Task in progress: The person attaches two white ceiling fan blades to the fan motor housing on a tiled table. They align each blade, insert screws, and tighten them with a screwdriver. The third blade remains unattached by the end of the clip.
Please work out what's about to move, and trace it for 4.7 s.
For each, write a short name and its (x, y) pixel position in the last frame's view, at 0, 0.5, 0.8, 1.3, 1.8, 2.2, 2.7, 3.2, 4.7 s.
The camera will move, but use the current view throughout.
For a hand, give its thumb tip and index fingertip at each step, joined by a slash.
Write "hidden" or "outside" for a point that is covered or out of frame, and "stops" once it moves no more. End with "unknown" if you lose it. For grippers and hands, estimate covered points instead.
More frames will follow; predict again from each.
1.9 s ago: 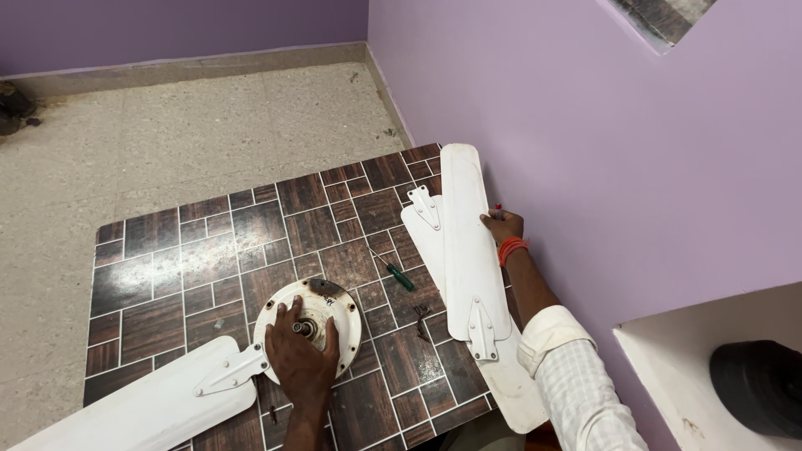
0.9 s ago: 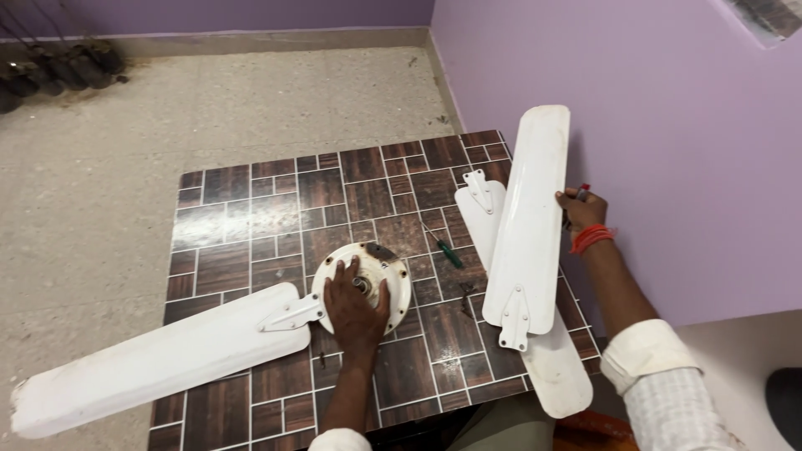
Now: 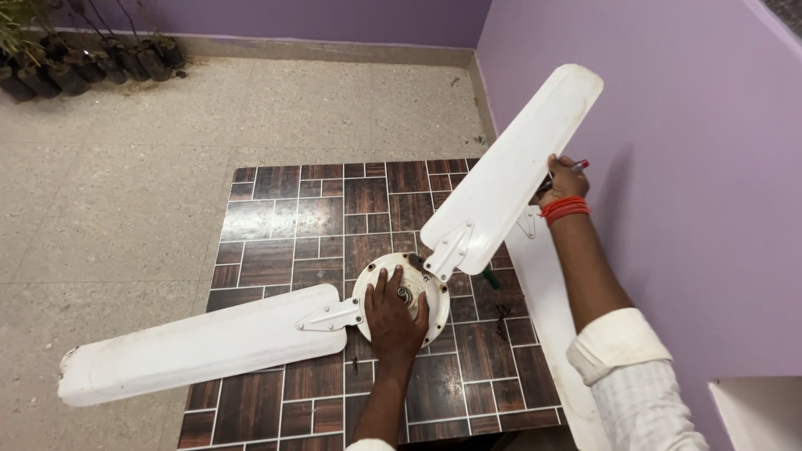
white fan blade: (511, 173) (477, 174) (478, 172) (474, 179) (467, 185) (465, 193) (464, 195) (459, 190) (457, 192)
red-capped tester screwdriver: (575, 168) (536, 167) (534, 166) (529, 168) (521, 168) (518, 170) (511, 171) (519, 150) (460, 256)
right hand: (551, 159)/(558, 158) (512, 157)/(517, 157) (511, 158)/(516, 158) (506, 162)/(511, 162) (498, 164)/(505, 164) (495, 170)/(502, 169) (496, 178)/(499, 169) (513, 148)/(513, 145) (439, 248)/(449, 246)

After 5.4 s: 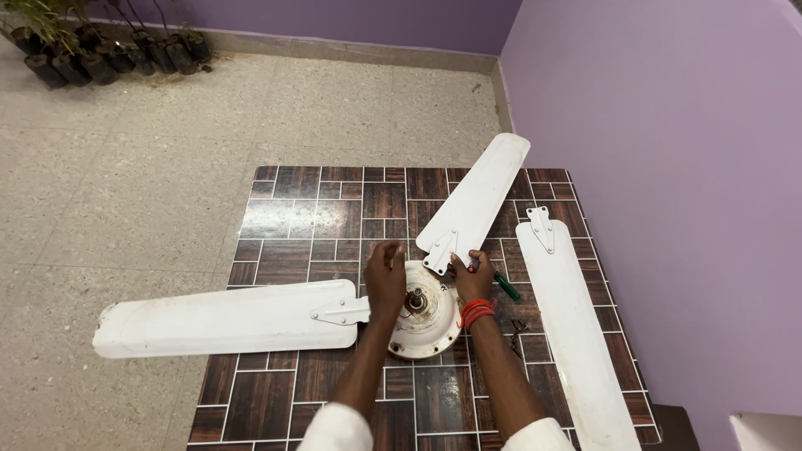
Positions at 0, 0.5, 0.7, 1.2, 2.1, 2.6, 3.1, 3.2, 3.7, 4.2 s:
left hand: (400, 251)/(398, 246) (429, 252)/(415, 253) (436, 257)/(425, 260) (434, 257)/(427, 261) stops

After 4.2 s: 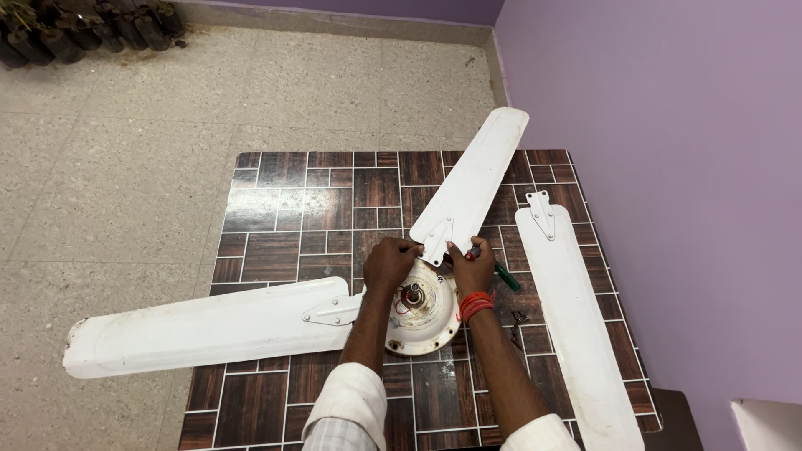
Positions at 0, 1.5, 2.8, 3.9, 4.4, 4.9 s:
red-capped tester screwdriver: (472, 252) (483, 332) (467, 353) stops
small metal screw: hidden hidden (515, 312) (423, 254) stops
right hand: (448, 244)/(464, 240) (472, 352)/(479, 348) (514, 313)/(520, 309) (430, 258)/(428, 252) (428, 260)/(426, 255) (419, 262)/(423, 256)

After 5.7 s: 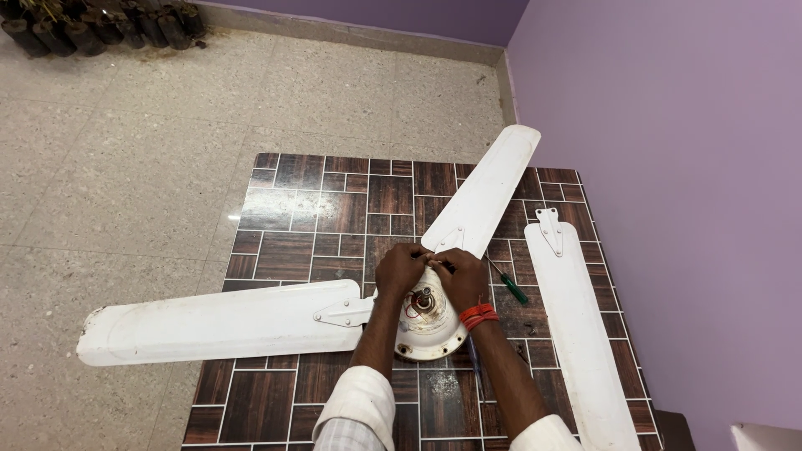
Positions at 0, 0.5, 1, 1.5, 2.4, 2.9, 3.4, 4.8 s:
left hand: (430, 256)/(429, 258) (429, 257)/(429, 257) (429, 256)/(428, 256) (429, 255)/(429, 255) (419, 247)/(429, 255) (422, 245)/(431, 254) (424, 244)/(431, 256) (435, 249)/(438, 244)

